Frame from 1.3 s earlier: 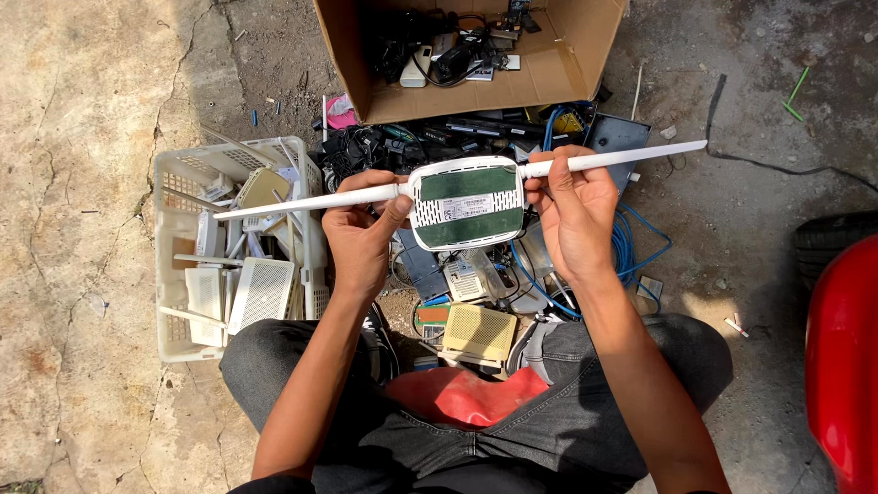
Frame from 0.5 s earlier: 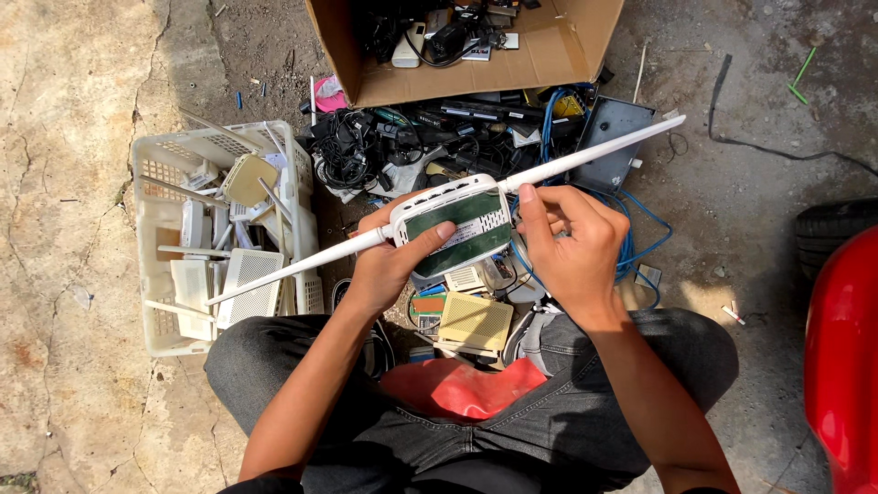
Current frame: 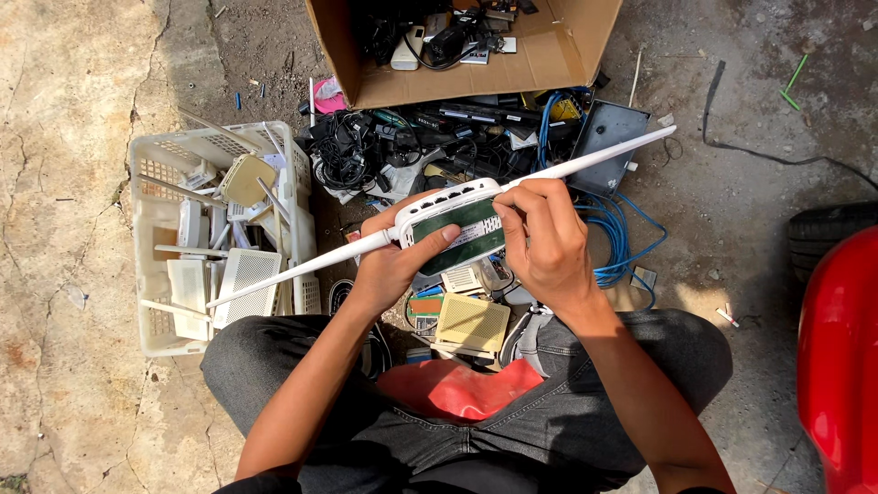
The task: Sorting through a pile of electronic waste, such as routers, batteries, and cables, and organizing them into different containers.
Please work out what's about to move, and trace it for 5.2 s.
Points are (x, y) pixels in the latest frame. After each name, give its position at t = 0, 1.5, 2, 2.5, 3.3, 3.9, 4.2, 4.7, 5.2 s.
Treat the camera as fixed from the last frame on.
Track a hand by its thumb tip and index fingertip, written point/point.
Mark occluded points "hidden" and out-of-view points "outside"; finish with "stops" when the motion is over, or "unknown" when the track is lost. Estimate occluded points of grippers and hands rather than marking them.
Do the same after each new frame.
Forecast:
white two-antenna router with green strips underneath: (451, 229) (449, 237) (455, 240) (443, 234) (456, 196) (458, 170) (433, 187) (431, 184) (411, 203)
left hand: (456, 229)/(443, 193) (449, 231)/(441, 200) (456, 241)/(449, 205) (418, 207)/(429, 180) (401, 188)/(434, 226) (373, 174)/(343, 145) (368, 175)/(360, 156) (362, 178)/(349, 162) (378, 185)/(354, 138)
right hand: (503, 199)/(498, 193) (482, 215)/(489, 201) (494, 205)/(506, 184) (508, 212)/(482, 202) (498, 225)/(504, 173) (508, 228)/(495, 222) (491, 257)/(476, 239) (492, 235)/(477, 233) (474, 243)/(480, 257)

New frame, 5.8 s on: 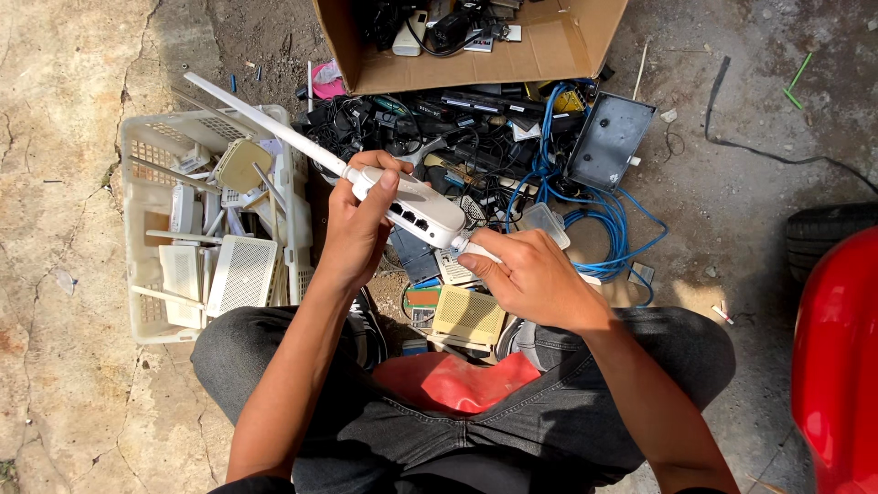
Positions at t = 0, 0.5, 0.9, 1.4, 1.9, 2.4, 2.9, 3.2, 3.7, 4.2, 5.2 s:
white two-antenna router with green strips underneath: (410, 207) (436, 216) (445, 211) (415, 202) (417, 230) (421, 204) (476, 201) (465, 206) (457, 205) (454, 204) (458, 225)
left hand: (393, 171)/(393, 165) (405, 182)/(423, 193) (415, 191)/(428, 195) (394, 178)/(390, 179) (404, 169)/(403, 226) (375, 166)/(381, 194) (371, 178)/(384, 146) (373, 186)/(374, 175) (358, 181)/(364, 172) (359, 169)/(364, 165) (373, 189)/(368, 178)
right hand: (466, 252)/(476, 260) (473, 252)/(493, 223) (502, 227)/(507, 209) (467, 227)/(474, 203) (488, 221)/(472, 219) (490, 223)/(538, 135) (522, 183)/(534, 136) (513, 191)/(527, 165) (501, 203)/(529, 187) (495, 203)/(525, 191) (500, 192)/(500, 176)

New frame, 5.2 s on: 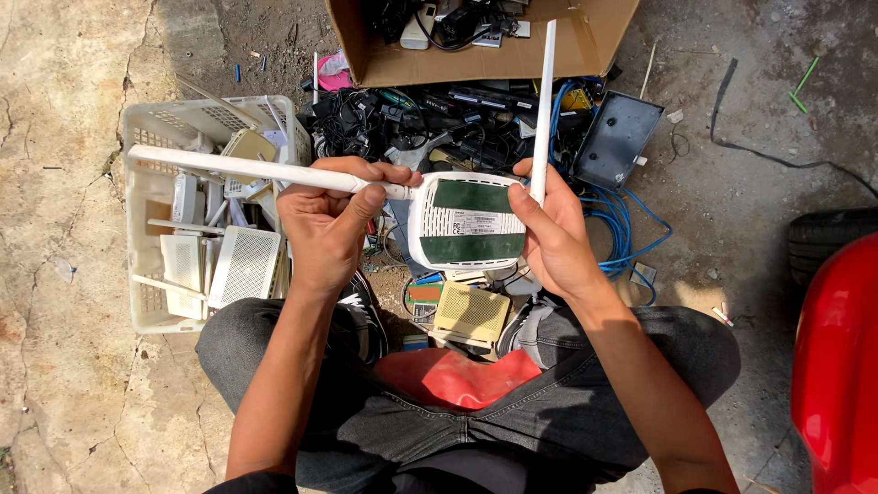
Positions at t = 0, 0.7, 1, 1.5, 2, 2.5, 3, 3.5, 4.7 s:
white two-antenna router with green strips underneath: (469, 221) (461, 235) (459, 234) (462, 232) (451, 222) (449, 218) (452, 200) (313, 200) (147, 216)
left hand: (387, 183)/(381, 171) (397, 213)/(409, 151) (427, 221)/(397, 137) (460, 248)/(468, 207) (416, 243)/(447, 161) (443, 192)/(377, 116) (411, 176)/(381, 116) (231, 197)/(211, 154) (138, 250)/(127, 252)
right hand: (512, 189)/(511, 172) (498, 216)/(511, 187) (499, 206)/(514, 185) (465, 242)/(474, 197) (548, 180)/(555, 135) (537, 183)/(547, 133) (530, 164)/(545, 121) (358, 152)/(353, 113) (127, 249)/(136, 211)

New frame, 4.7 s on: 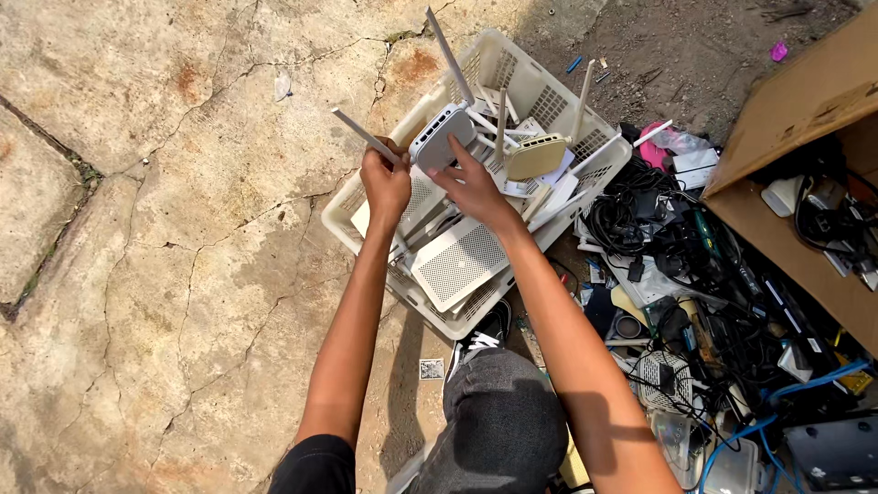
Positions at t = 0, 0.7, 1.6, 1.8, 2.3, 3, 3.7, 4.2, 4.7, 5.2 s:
white two-antenna router with green strips underneath: (443, 139) (443, 129) (466, 138) stops
black laptop battery with yellow label: hidden hidden hidden hidden hidden (740, 296) (766, 304) outside outside outside
left hand: (403, 155)/(397, 151) (408, 143)/(413, 135) (708, 352)/(721, 329) (769, 413)/(766, 398) (659, 408)/(656, 396) (722, 314)/(729, 306) (769, 302)/(785, 297) outside outside outside
right hand: (428, 172)/(450, 134) (448, 196)/(452, 174) (658, 341)/(649, 324) (752, 417)/(740, 407) outside outside outside outside outside outside

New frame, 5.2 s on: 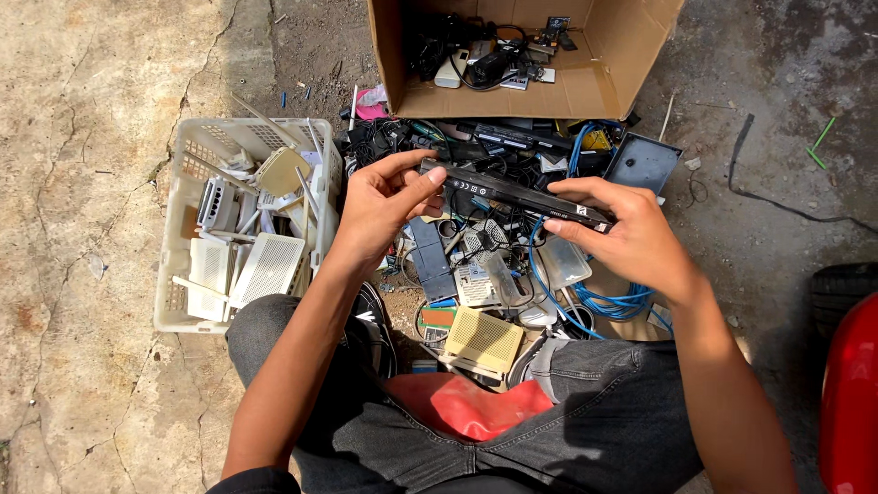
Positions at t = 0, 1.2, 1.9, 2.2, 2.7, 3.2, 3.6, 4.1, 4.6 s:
black laptop battery with yellow label: (516, 196) (500, 211) (499, 185) (499, 186) (494, 206) (492, 192) (505, 189) (506, 174) (515, 174)
left hand: (442, 172)/(435, 156) (470, 200)/(416, 197) (412, 166)/(409, 129) (442, 188)/(388, 107) (455, 216)/(426, 153) (435, 198)/(405, 145) (443, 198)/(415, 143) (446, 180)/(421, 159) (428, 172)/(435, 198)
right hand: (552, 224)/(550, 184) (537, 244)/(547, 180) (542, 235)/(535, 215) (556, 225)/(548, 203) (554, 242)/(513, 208) (552, 238)/(555, 182) (584, 202)/(589, 167) (588, 187)/(589, 155) (599, 173)/(604, 141)

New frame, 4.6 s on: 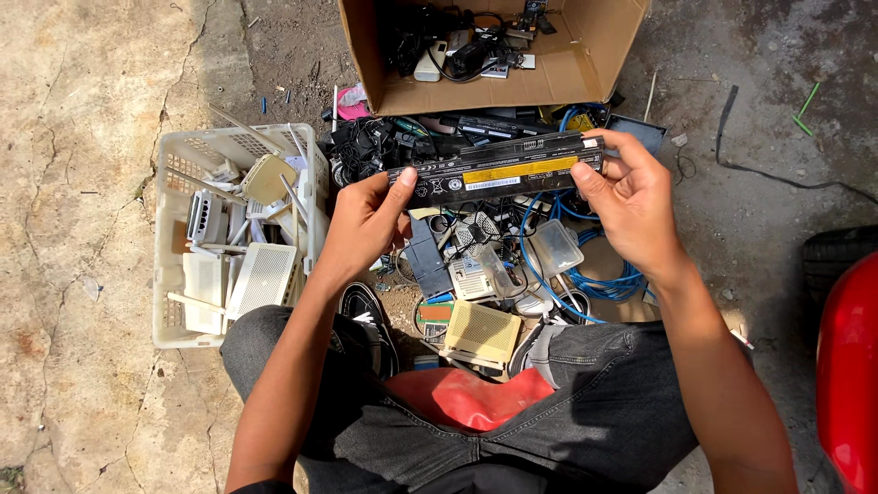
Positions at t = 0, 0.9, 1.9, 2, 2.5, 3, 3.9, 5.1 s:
black laptop battery with yellow label: (497, 170) (486, 163) (511, 139) (508, 142) (486, 129) (500, 77) (499, 31) (506, 51)
left hand: (409, 176)/(419, 200) (442, 201)/(410, 150) (476, 180)/(480, 224) (483, 185)/(484, 223) (500, 173)/(497, 200) (498, 158)/(478, 145) (489, 152)/(486, 143) (466, 223)/(462, 216)
right hand: (578, 164)/(582, 132) (543, 173)/(566, 113) (527, 132)/(529, 108) (507, 145)/(540, 105) (476, 149)/(484, 130) (480, 103)/(511, 91) (486, 80)/(499, 73) (494, 230)/(484, 226)

